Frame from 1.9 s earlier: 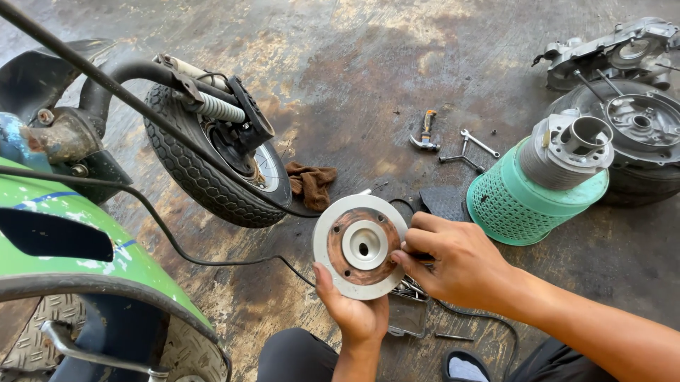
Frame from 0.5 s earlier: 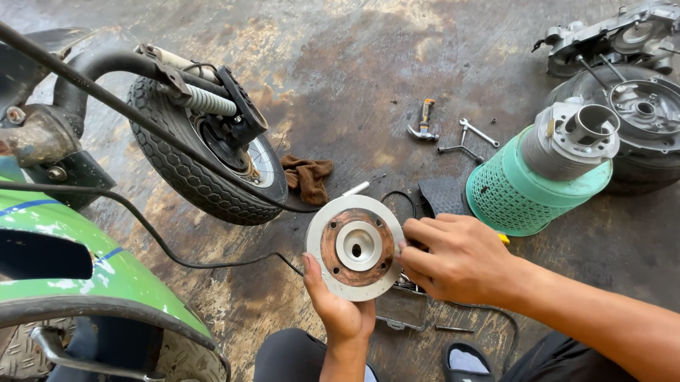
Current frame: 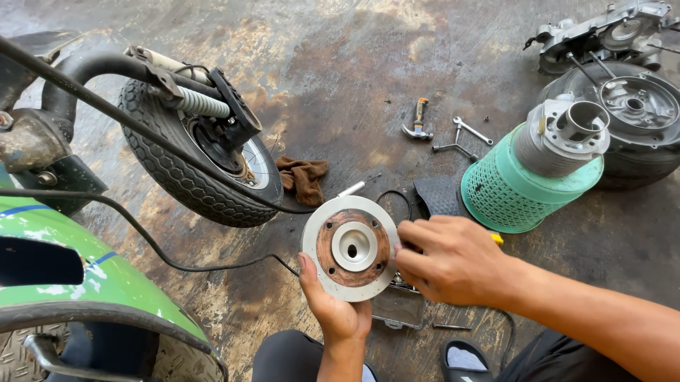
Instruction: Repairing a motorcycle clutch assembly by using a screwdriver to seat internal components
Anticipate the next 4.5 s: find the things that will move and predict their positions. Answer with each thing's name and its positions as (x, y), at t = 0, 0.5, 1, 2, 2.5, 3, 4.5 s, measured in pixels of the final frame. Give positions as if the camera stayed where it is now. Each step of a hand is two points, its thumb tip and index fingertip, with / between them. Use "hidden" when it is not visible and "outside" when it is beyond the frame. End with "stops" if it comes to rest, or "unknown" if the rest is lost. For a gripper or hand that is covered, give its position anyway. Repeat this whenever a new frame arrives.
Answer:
round metal cylinder head with copper ring: (352, 247) (350, 248) (348, 248) (388, 275) (413, 323) (424, 357) outside
yellow utility knife: (495, 238) (495, 241) (494, 244) (445, 245) (477, 317) (487, 370) outside
left hand: (299, 261)/(331, 224) (298, 261)/(328, 225) (299, 261)/(327, 225) (330, 268)/(372, 243) (359, 305)/(397, 289) (376, 326)/(414, 322) outside
right hand: (401, 264)/(410, 258) (401, 267)/(404, 258) (399, 260)/(403, 251) (404, 298)/(433, 232) (460, 318)/(464, 302) (472, 367)/(475, 351) outside

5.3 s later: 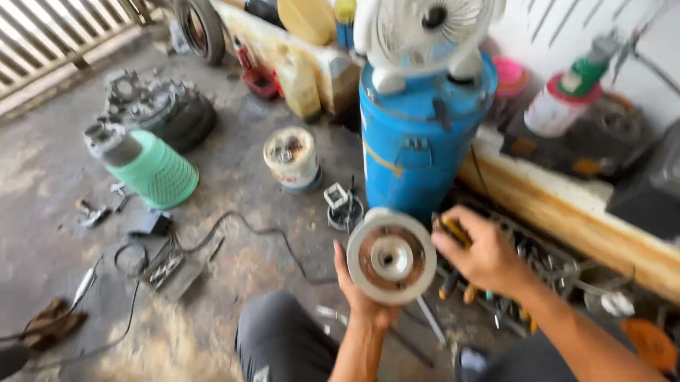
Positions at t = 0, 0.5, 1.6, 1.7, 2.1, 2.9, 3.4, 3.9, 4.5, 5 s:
round metal cylinder head with copper ring: (391, 258) (416, 264) (416, 250) (420, 254) (429, 256) (450, 282) (443, 271) (448, 275) stops
yellow utility knife: (454, 230) (488, 249) (530, 262) (529, 258) (525, 268) (491, 273) (467, 246) (467, 245) (464, 246) (451, 256)
left hand: (335, 248)/(378, 230) (365, 246)/(411, 236) (381, 247)/(408, 231) (391, 260)/(411, 236) (402, 264)/(418, 237) (408, 249)/(442, 246) (396, 248)/(410, 229) (401, 249)/(426, 228) stops
right hand: (440, 242)/(438, 233) (486, 263)/(470, 230) (521, 284)/(529, 247) (522, 280)/(550, 243) (533, 288)/(560, 265) (482, 276)/(483, 263) (456, 248)/(460, 230) (443, 242)/(476, 250) (443, 243)/(478, 253) (434, 254)/(464, 260)

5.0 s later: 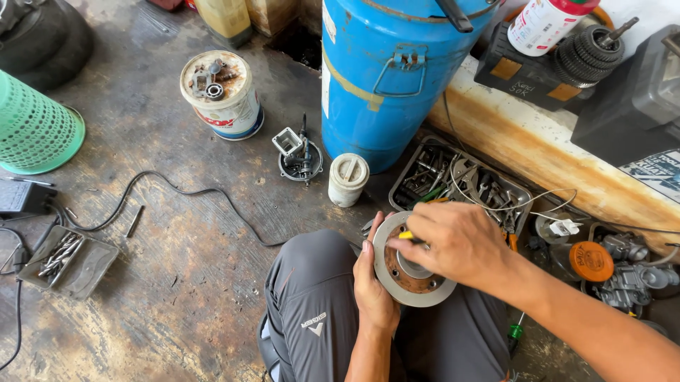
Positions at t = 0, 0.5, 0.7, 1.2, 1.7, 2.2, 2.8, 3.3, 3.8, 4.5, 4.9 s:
yellow utility knife: (411, 237) (405, 232) (406, 234) (407, 230) (406, 237) (409, 232) (409, 234) (410, 231) (406, 245) (405, 250) (406, 240)
right hand: (395, 240)/(424, 237) (390, 235)/(423, 235) (392, 238)/(421, 234) (394, 233)/(419, 229) (394, 241)/(419, 236) (397, 236)/(419, 230) (397, 236)/(423, 233) (398, 234)/(424, 230) (394, 248)/(420, 244) (394, 255)/(416, 248) (397, 243)/(422, 240)

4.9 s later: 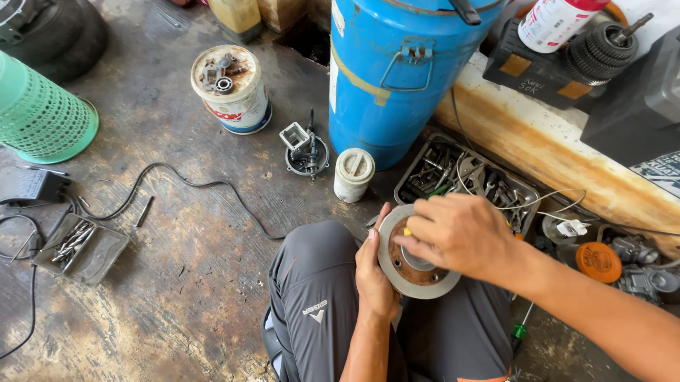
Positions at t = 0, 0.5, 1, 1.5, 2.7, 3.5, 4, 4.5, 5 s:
yellow utility knife: (409, 231) (409, 241) (409, 246) (410, 246) (406, 232) hidden hidden (452, 200) (454, 198)
left hand: (373, 234)/(389, 206) (373, 232)/(390, 204) (372, 231)/(390, 204) (373, 233)/(389, 206) (371, 236)/(387, 209) (367, 239)/(386, 212) (370, 239)/(387, 213) (359, 244)/(388, 215) (383, 263)/(385, 211)
right hand: (401, 234)/(425, 232) (400, 246)/(427, 243) (401, 250)/(425, 248) (401, 251)/(425, 246) (397, 234)/(420, 230) (395, 241)/(418, 237) (395, 233)/(418, 233) (432, 207)/(454, 200) (437, 203)/(450, 191)

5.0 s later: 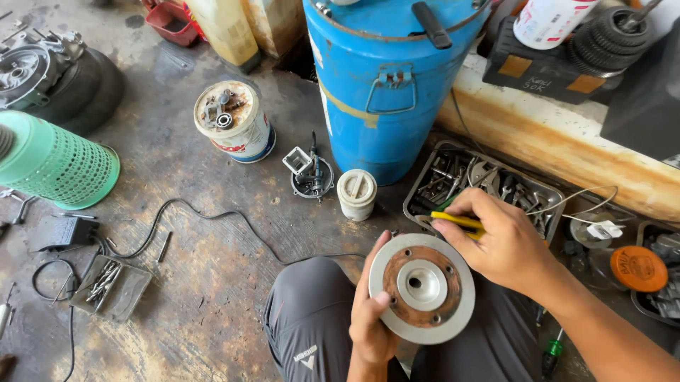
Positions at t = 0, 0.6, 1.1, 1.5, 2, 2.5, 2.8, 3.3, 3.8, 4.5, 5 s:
round metal cylinder head with copper ring: (422, 288) (434, 274) (438, 275) (433, 261) (430, 269) (436, 279) (432, 276) stops
yellow utility knife: (459, 222) (458, 215) (472, 215) (482, 225) (467, 236) (444, 247) (437, 245) (428, 243) (424, 250) (425, 264) (426, 266)
left hand: (384, 296)/(389, 236) (415, 247)/(410, 237) (416, 251)/(422, 248) (410, 265)/(377, 219) (365, 250)/(393, 228) (388, 264)/(404, 233) (382, 263)/(397, 237) stops
right hand: (441, 228)/(454, 215) (441, 221)/(461, 211) (455, 220)/(471, 208) (465, 229)/(470, 218) (447, 242)/(456, 229) (441, 256)/(438, 239) (430, 249)/(451, 250) (417, 244)/(443, 248) (413, 247)/(439, 254) (411, 259)/(440, 266) (413, 264)/(433, 264)

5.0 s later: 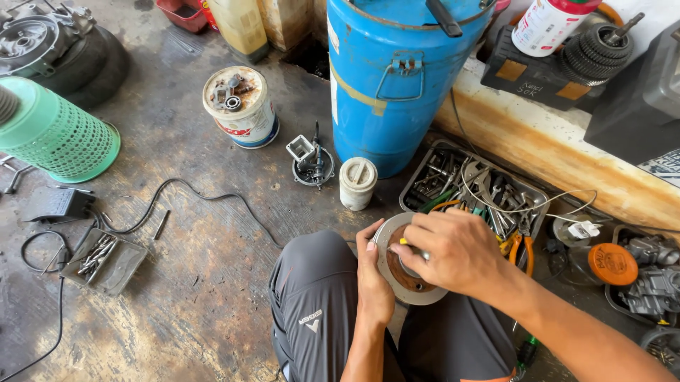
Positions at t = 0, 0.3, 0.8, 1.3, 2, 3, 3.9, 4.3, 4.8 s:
round metal cylinder head with copper ring: (412, 259) (412, 258) (413, 259) (414, 259) (414, 259) (414, 260) (415, 262) (417, 263) (423, 272)
yellow utility knife: (410, 245) (410, 235) (410, 240) (409, 243) (410, 247) (416, 232) (413, 237) (431, 211) (451, 211)
right hand: (398, 244)/(416, 244) (399, 234)/(419, 235) (398, 239)/(419, 241) (399, 242)/(413, 241) (399, 245)/(419, 246) (403, 232)/(432, 238) (404, 237)/(427, 242) (421, 216)/(432, 213) (438, 217)/(453, 214)

